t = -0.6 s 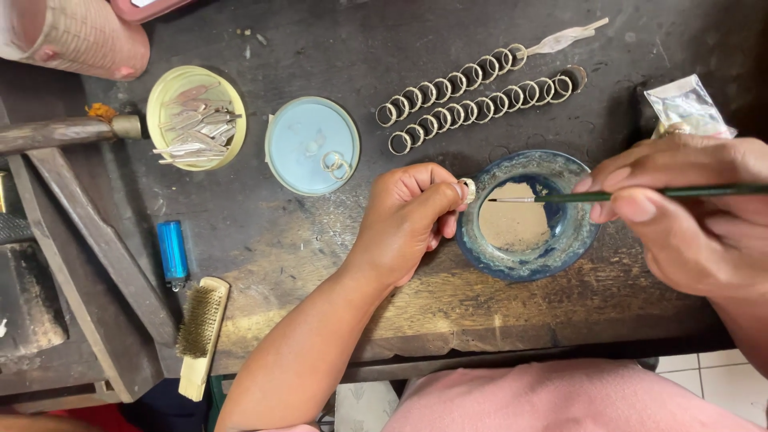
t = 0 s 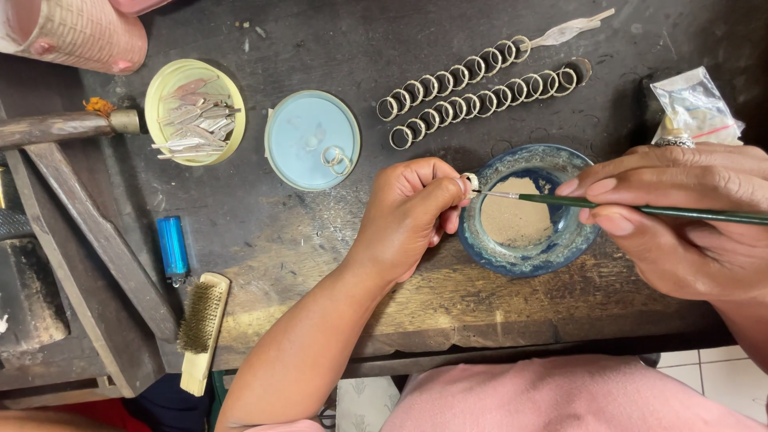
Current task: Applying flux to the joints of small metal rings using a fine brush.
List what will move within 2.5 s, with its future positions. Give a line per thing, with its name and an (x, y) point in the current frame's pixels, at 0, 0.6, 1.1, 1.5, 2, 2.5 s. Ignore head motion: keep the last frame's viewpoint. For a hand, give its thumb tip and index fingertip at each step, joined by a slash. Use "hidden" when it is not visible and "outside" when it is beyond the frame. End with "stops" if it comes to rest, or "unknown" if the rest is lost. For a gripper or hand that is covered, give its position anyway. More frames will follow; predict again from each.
fine green paintbrush: (630, 208) (627, 206) (628, 203) (646, 172) (673, 145) (669, 147)
right hand: (600, 203)/(598, 186) (592, 201)/(588, 185) (595, 200)/(592, 180) (608, 174)/(597, 163) (600, 153)/(600, 170) (594, 157)/(596, 176)

